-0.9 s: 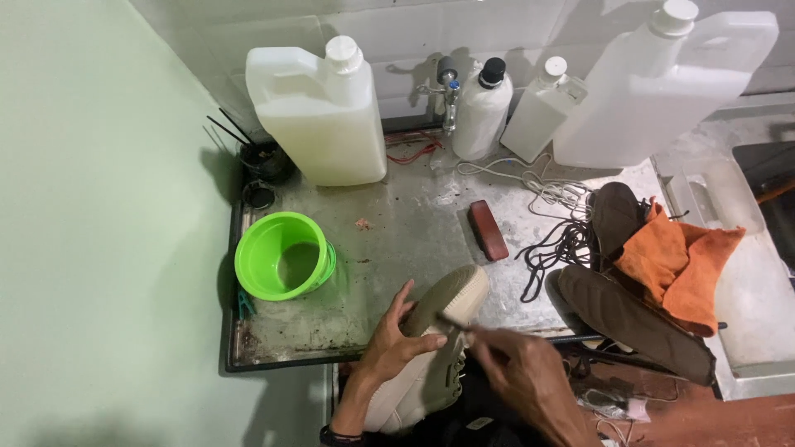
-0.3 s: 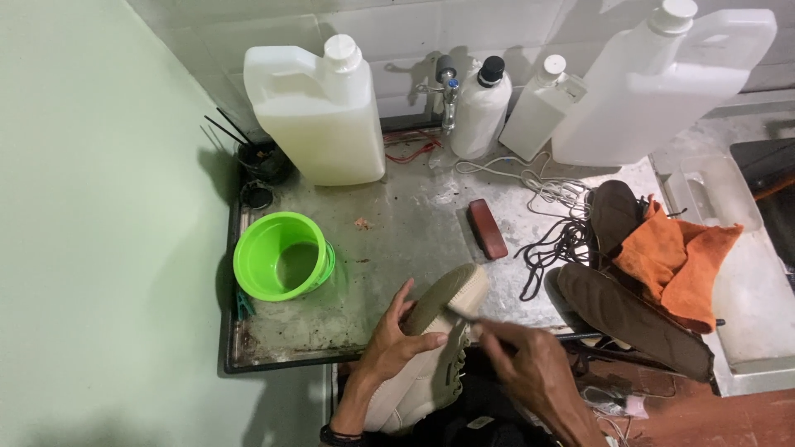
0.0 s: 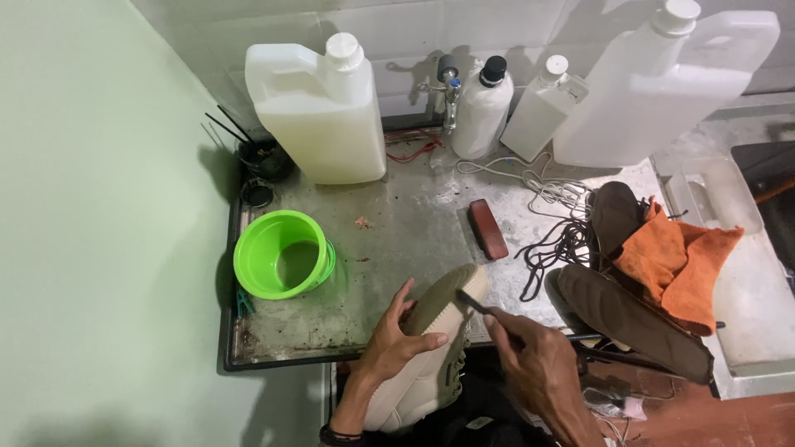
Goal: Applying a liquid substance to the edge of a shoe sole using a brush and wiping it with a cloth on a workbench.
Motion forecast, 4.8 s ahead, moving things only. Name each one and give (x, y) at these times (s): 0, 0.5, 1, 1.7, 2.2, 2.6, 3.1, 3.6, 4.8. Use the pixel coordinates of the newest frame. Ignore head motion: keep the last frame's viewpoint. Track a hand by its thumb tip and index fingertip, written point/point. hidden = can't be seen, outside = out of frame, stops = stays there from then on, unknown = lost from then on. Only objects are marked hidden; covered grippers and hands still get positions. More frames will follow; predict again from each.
small black brush: (482, 309) (481, 308) (481, 315) (478, 312) (483, 317) (477, 333) (622, 275) (666, 266) (496, 262)
orange cloth: (677, 266) (677, 266) (677, 266) (677, 266) (677, 266) (677, 266) (677, 266) (674, 251) (484, 331)
left hand: (444, 336)/(412, 278) (443, 336)/(411, 277) (444, 338)/(411, 278) (442, 337)/(409, 278) (444, 337)/(412, 277) (442, 336)/(411, 278) (443, 337)/(411, 278) (441, 338)/(409, 277) (459, 365)/(395, 281)
right hand: (489, 334)/(486, 324) (488, 331)/(484, 319) (482, 334)/(481, 321) (484, 335)/(480, 322) (489, 338)/(486, 326) (486, 345)/(480, 335) (609, 278)/(611, 279) (653, 278)/(658, 294) (494, 288)/(492, 281)

